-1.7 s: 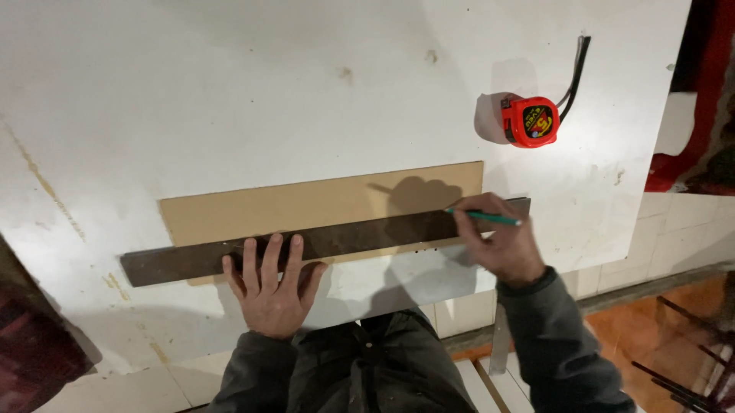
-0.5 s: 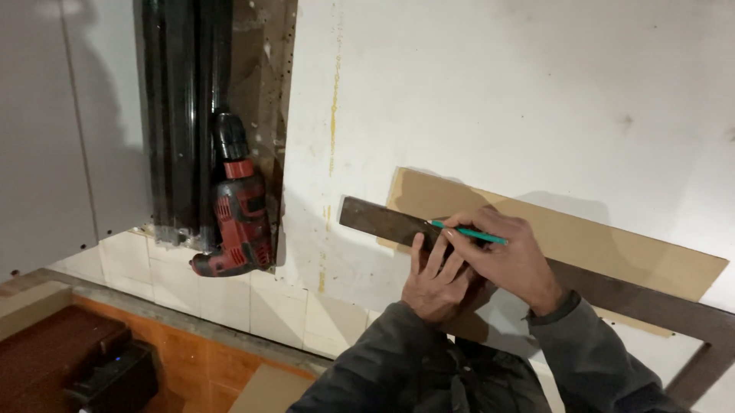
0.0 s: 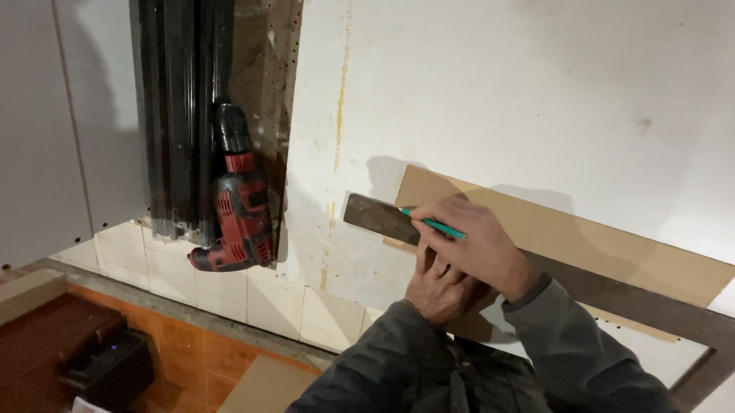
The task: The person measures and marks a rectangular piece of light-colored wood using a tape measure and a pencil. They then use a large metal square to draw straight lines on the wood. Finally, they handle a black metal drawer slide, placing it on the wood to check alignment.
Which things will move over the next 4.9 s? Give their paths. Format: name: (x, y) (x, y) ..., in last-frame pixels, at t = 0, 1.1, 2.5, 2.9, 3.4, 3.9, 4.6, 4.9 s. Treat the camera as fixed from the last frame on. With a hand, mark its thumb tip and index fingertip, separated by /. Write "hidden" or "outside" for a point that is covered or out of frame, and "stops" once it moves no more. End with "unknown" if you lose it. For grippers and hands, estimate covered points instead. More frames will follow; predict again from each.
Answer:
green pencil: (434, 224) (472, 229) (575, 242) outside outside outside outside outside
large metal square: (568, 281) (591, 294) (601, 293) (533, 267) (518, 280) (542, 298) outside outside
left hand: (488, 285)/(485, 255) (495, 287)/(489, 256) (492, 283)/(490, 252) (497, 284)/(494, 249) (488, 289)/(485, 252) (448, 283)/(452, 253) outside outside
right hand: (420, 232)/(419, 216) (446, 231)/(446, 219) (516, 226)/(510, 208) (681, 385)/outside outside outside (726, 153)/outside (727, 33)/outside

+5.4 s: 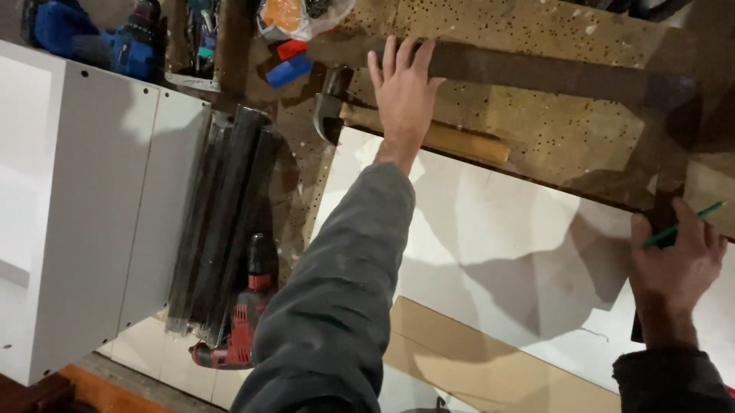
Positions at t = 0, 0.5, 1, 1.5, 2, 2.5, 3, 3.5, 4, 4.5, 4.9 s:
green pencil: (682, 225) (611, 287) outside outside outside outside outside outside outside hidden hidden
large metal square: (523, 71) (534, 71) (628, 259) (628, 259) (628, 259) (628, 259) (628, 259) hidden hidden hidden hidden
red tape measure: (718, 398) (718, 398) (718, 398) (718, 398) outside (729, 363) (729, 363) hidden hidden hidden hidden
light rectangular wood board: (494, 369) (494, 369) (499, 368) (472, 351) stops
left hand: (440, 79)/(428, 42) (443, 171)/(443, 152) (380, 346)/(379, 328) (365, 358)/(359, 340) outside outside outside outside outside (175, 351)/(164, 338) (207, 307)/(186, 288)
right hand: (644, 234)/(675, 220) (594, 281)/(611, 258) outside outside (706, 381)/outside outside outside outside outside (221, 403)/(212, 396) (238, 389)/(232, 379)

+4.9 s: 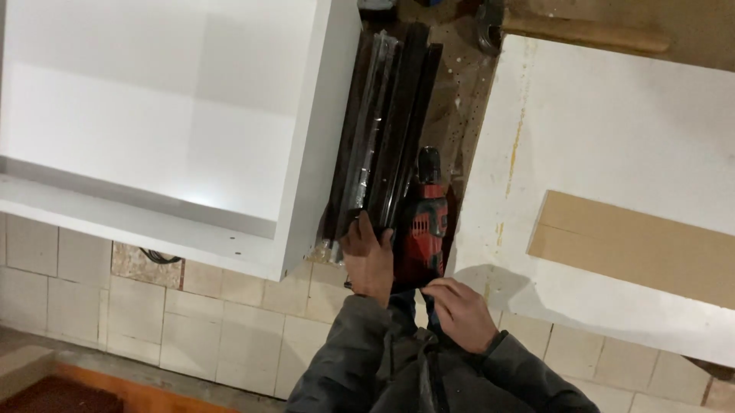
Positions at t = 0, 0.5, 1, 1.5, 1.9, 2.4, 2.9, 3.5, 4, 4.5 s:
black metal drawer slide: (404, 124) (400, 122) (399, 122) (400, 120) (401, 116) (393, 136) (393, 142) (469, 197) (413, 245) (433, 289)
clear plastic sleeve: (404, 124) (400, 122) (399, 122) (400, 120) (401, 116) (393, 136) (393, 142) (469, 197) (413, 245) (433, 289)
left hand: (385, 229)/(361, 212) (387, 228)/(364, 213) (383, 222)/(363, 205) (384, 224)/(367, 206) (387, 219)/(369, 203) (387, 221)/(393, 208) (380, 216)/(394, 207) (434, 311)/(430, 293) (359, 214)/(416, 207) (339, 199)/(392, 206)
right hand: (436, 299)/(427, 291) (440, 275)/(434, 263) (398, 253)/(400, 234) (397, 245)/(402, 223) (402, 243)/(403, 220) (403, 238)/(440, 197) (408, 240)/(442, 201) (426, 252)/(439, 245) (430, 321)/(442, 287) (501, 394)/(498, 373)

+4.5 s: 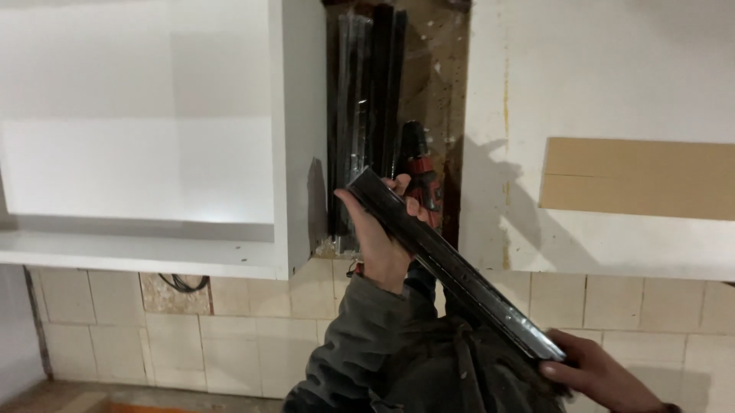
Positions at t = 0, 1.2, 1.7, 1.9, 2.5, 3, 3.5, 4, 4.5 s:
black metal drawer slide: (450, 266) (708, 269) outside outside (708, 184) (714, 201) outside outside outside
clear plastic sleeve: (450, 266) (708, 269) outside outside (708, 184) (714, 201) outside outside outside
left hand: (336, 193)/(390, 189) (514, 227)/(525, 218) (558, 213)/(559, 212) (618, 184)/(616, 188) (518, 178)/(515, 178) (518, 189)/(511, 187) outside outside outside
right hand: (542, 361)/(536, 340) outside outside outside outside outside outside outside outside

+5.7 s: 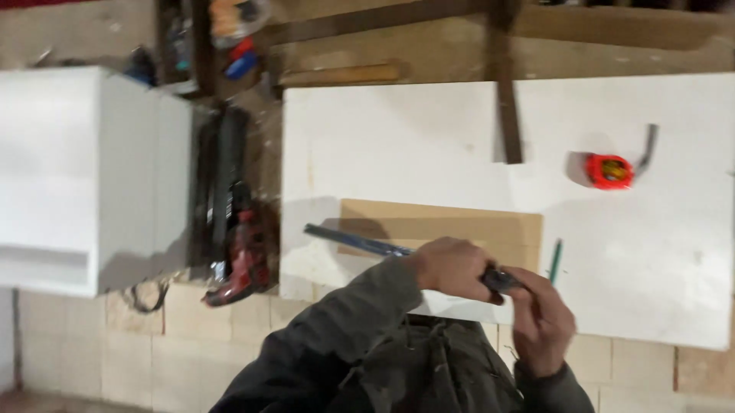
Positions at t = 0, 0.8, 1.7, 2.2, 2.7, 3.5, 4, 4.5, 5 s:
black metal drawer slide: (402, 252) (403, 260) (401, 247) (391, 238) (404, 251) (406, 258) (402, 261) (406, 265) (453, 251)
clear plastic sleeve: (393, 250) (395, 259) (390, 246) (381, 238) (394, 249) (398, 257) (391, 261) (392, 263) (373, 250)
left hand: (497, 307)/(481, 287) (497, 291)/(477, 275) (471, 261)/(454, 231) (459, 244)/(447, 218) (475, 260)/(464, 231) (483, 277)/(479, 252) (480, 279)/(476, 259) (471, 279)/(472, 265) (454, 262)/(447, 242)
right hand: (516, 284)/(514, 272) (517, 262)/(512, 262) (534, 225)/(519, 227) (492, 256)/(484, 257) (513, 258)/(511, 247) (497, 288)/(508, 253) (499, 284)/(502, 266) (507, 284)/(514, 275) (547, 248)/(542, 250)

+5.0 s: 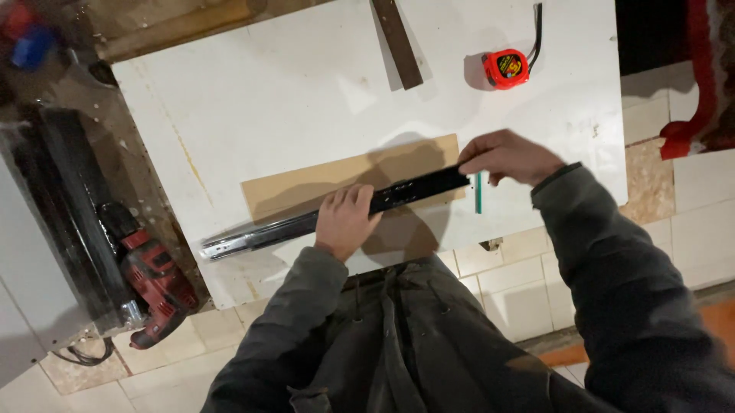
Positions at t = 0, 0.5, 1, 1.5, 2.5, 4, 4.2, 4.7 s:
black metal drawer slide: (377, 201) (378, 197) (417, 172) (436, 144) hidden (366, 177) (378, 189) (352, 185)
clear plastic sleeve: (293, 228) (287, 227) (272, 230) (273, 243) (187, 253) hidden hidden hidden
left hand: (381, 210)/(368, 193) (378, 211)/(368, 186) (361, 210)/(351, 184) (353, 209)/(336, 187) (233, 180)/(220, 162) (321, 230)/(306, 198) (336, 224)/(324, 194) (318, 210)/(309, 185)
right hand: (464, 169)/(461, 171) (444, 181)/(432, 194) (448, 155)/(446, 172) (435, 139)/(436, 156) unknown

